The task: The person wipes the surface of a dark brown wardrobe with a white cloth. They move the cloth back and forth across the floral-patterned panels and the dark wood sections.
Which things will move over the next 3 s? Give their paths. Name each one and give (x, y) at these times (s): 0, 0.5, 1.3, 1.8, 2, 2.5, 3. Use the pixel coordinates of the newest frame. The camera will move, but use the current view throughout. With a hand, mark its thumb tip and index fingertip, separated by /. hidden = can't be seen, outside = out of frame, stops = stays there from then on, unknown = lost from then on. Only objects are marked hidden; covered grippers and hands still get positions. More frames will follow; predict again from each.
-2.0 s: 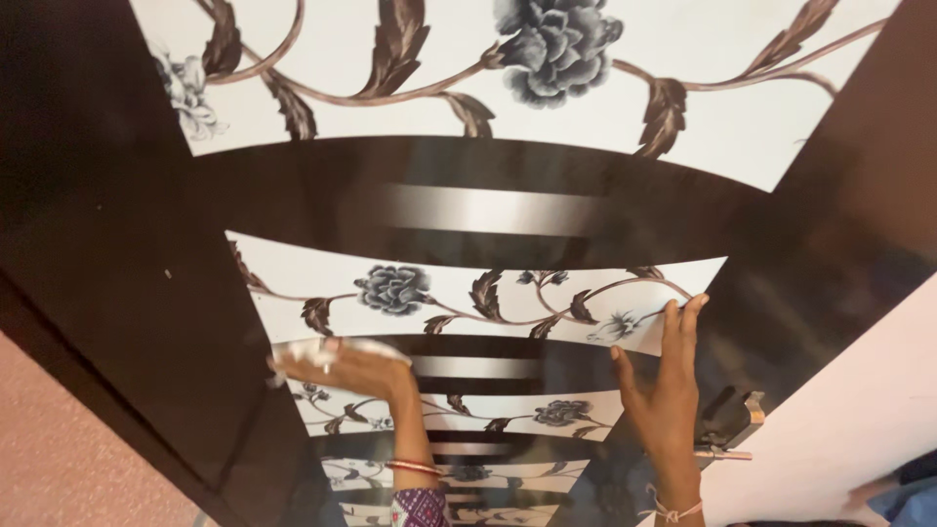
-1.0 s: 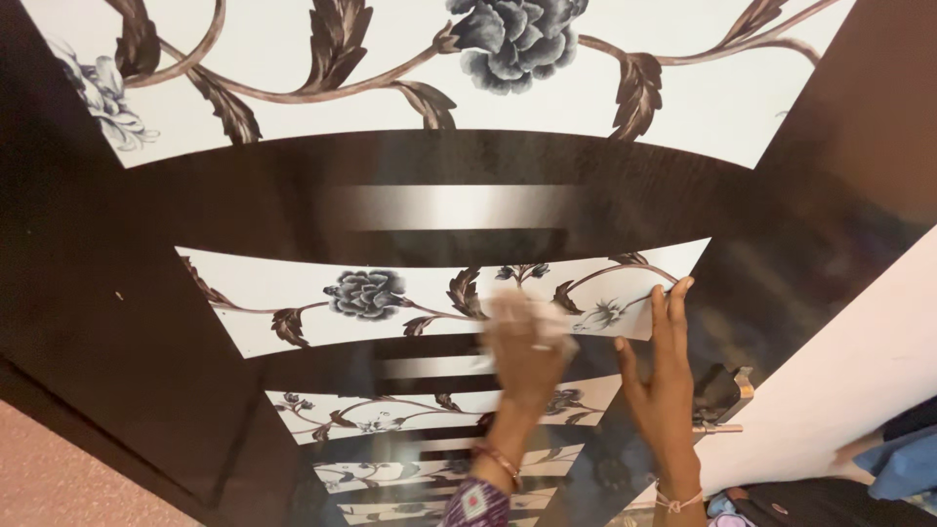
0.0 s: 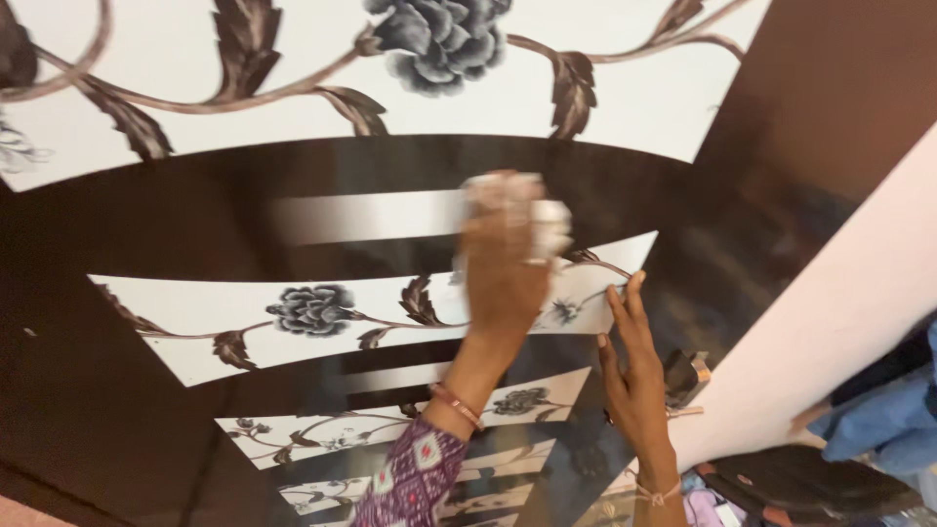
white cloth: (523, 222) (412, 122) outside (730, 66) (823, 130) (646, 71) (595, 68)
left hand: (546, 250)/(522, 204) (404, 149)/(361, 91) outside unknown
right hand: (601, 339)/(613, 289) (608, 341)/(614, 297) (608, 348)/(619, 301) (613, 348)/(625, 299) (620, 342)/(628, 297) (659, 189)/(686, 97) (509, 133)/(542, 42)

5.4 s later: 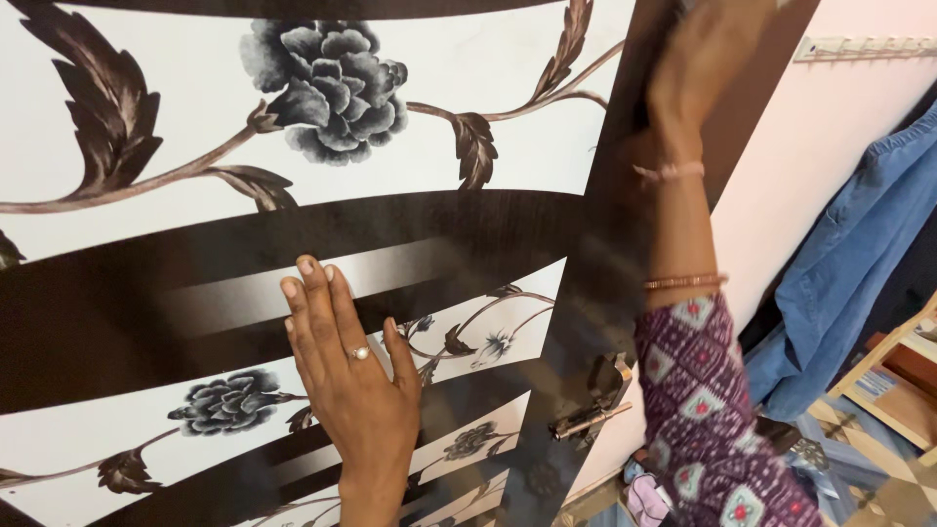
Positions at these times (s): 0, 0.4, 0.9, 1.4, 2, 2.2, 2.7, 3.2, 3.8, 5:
white cloth: hidden (629, 309) (433, 56) (684, 176) (657, 196) (619, 313) (580, 283) (578, 403) (537, 398) (566, 251)
left hand: (387, 320)/(329, 271) (391, 318)/(326, 268) (384, 318)/(327, 267) (390, 322)/(332, 265) (397, 315)/(332, 267) (400, 315)/(337, 266) (401, 313)/(336, 268) (398, 317)/(334, 271) (394, 321)/(342, 269) (360, 352)/(327, 281)

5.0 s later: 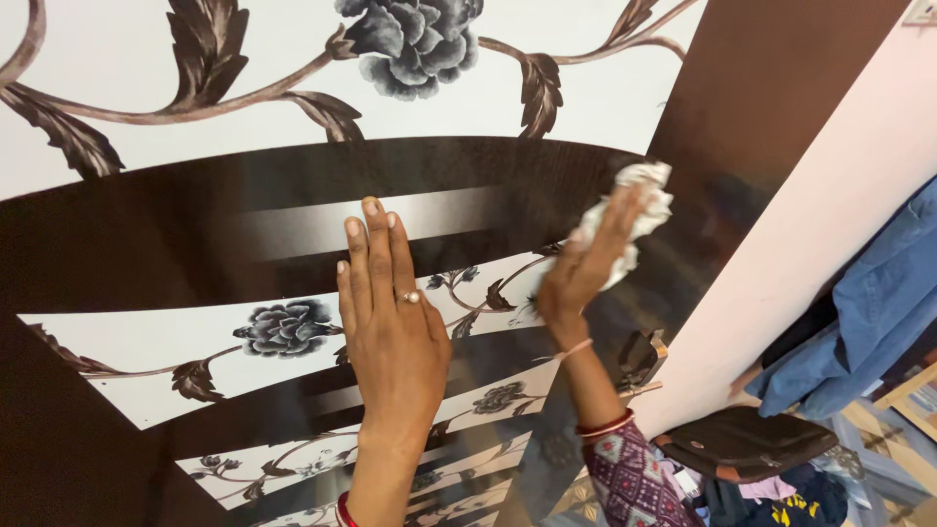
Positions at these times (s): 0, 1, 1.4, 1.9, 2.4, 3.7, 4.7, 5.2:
white cloth: (627, 217) (505, 241) (630, 188) (485, 333) (412, 147) hidden (476, 251) (527, 129)
left hand: (411, 292)/(388, 217) (500, 317)/(476, 285) (337, 358)/(313, 331) (392, 344)/(366, 313) (391, 333)/(358, 300) (387, 348)/(368, 317) (439, 340)/(396, 288) (447, 334)/(408, 283)
right hand: (570, 238)/(605, 198) (491, 292)/(477, 255) (585, 233)/(609, 180) (496, 358)/(467, 340) (422, 212)/(409, 169) (45, 11)/outside (491, 259)/(453, 240) (518, 151)/(513, 104)

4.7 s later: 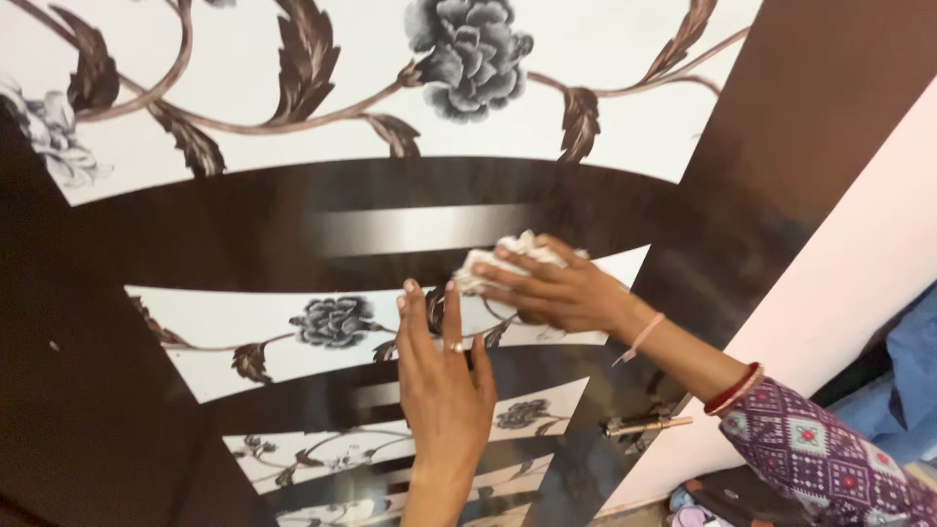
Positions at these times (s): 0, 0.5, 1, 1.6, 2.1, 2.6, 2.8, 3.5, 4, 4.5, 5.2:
white cloth: (515, 263) (572, 159) (854, 127) (502, 171) (685, 323) (448, 347) (503, 215) (324, 207) (307, 203) (268, 393) (448, 206)
left hand: (475, 335)/(444, 284) (483, 332)/(454, 281) (483, 335)/(455, 285) (472, 331)/(448, 280) (470, 343)/(449, 288) (406, 358)/(395, 321) (361, 389)/(325, 356) (314, 402)/(256, 376) (253, 412)/(176, 393) (190, 442)/(102, 435) (263, 414)/(200, 390)
right hand: (528, 273)/(496, 251) (562, 177)/(562, 136) (823, 142)/(870, 106) (485, 220)/(482, 180) (666, 321)/(706, 307) (445, 377)/(424, 353) (464, 268)/(459, 232) (343, 268)/(295, 233) (328, 253)/(270, 226) (301, 409)/(230, 409) (432, 262)/(408, 232)

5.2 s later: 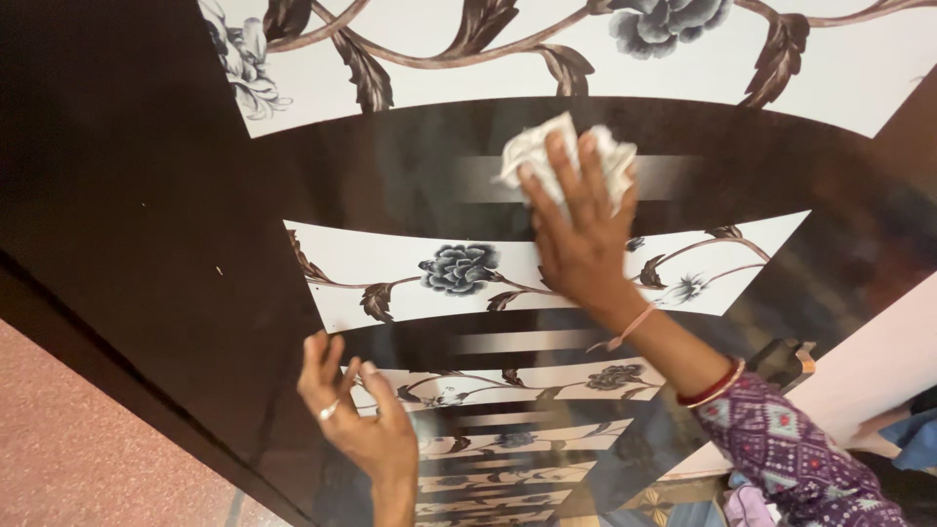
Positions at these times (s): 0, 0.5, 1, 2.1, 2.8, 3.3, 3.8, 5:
white cloth: (568, 161) (587, 346) (572, 322) (390, 334) (515, 362) (553, 360) (655, 285) (765, 306)
left hand: (367, 367)/(311, 338) (455, 336)/(416, 295) (458, 319)/(420, 279) (422, 325)/(383, 268) (440, 324)/(416, 284) (456, 319)/(411, 275) (475, 318)/(432, 276) (620, 330)/(613, 280)
right hand: (540, 224)/(521, 189) (601, 372)/(575, 352) (579, 343)/(566, 316) (418, 380)/(396, 362) (532, 382)/(500, 366) (567, 377)/(542, 365) (647, 313)/(638, 290) (723, 306)/(763, 290)

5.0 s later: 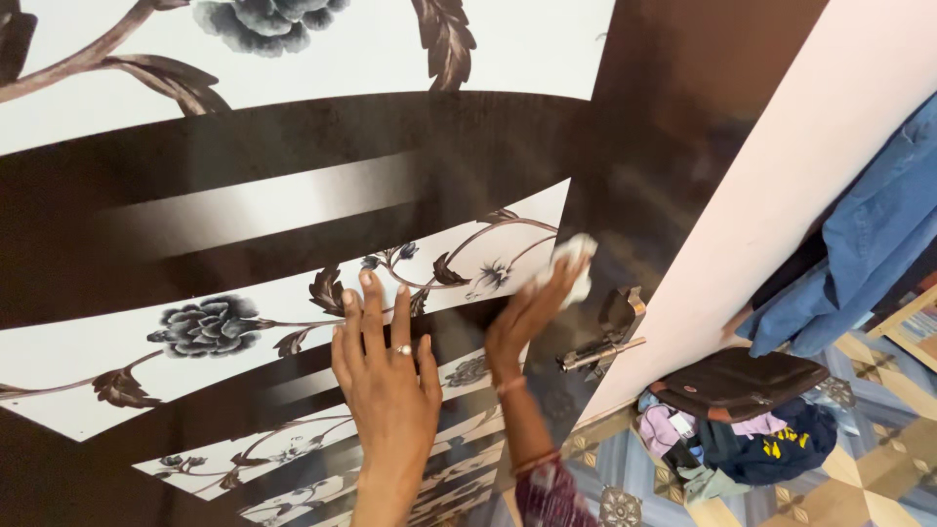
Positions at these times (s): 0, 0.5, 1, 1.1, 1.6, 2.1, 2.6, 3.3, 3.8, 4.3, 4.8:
white cloth: (568, 269) (504, 399) (548, 307) (570, 317) (613, 243) (591, 342) (601, 327) (553, 193) (550, 201) (621, 204) (441, 343)
left hand: (424, 340)/(400, 290) (418, 350)/(399, 300) (412, 351)/(397, 303) (412, 353)/(396, 304) (425, 350)/(407, 306) (432, 352)/(408, 313) (433, 348)/(409, 309) (421, 342)/(393, 299) (524, 298)/(525, 280) (408, 322)/(383, 288) (344, 337)/(301, 308)
right hand: (532, 280)/(565, 253) (518, 379)/(535, 372) (524, 319)/(553, 293) (552, 326)/(577, 306) (596, 261)/(626, 241) (583, 333)/(605, 327) (590, 318)/(612, 308) (517, 242)/(514, 212) (539, 232)/(525, 181) (586, 227)/(610, 188) (459, 352)/(449, 337)

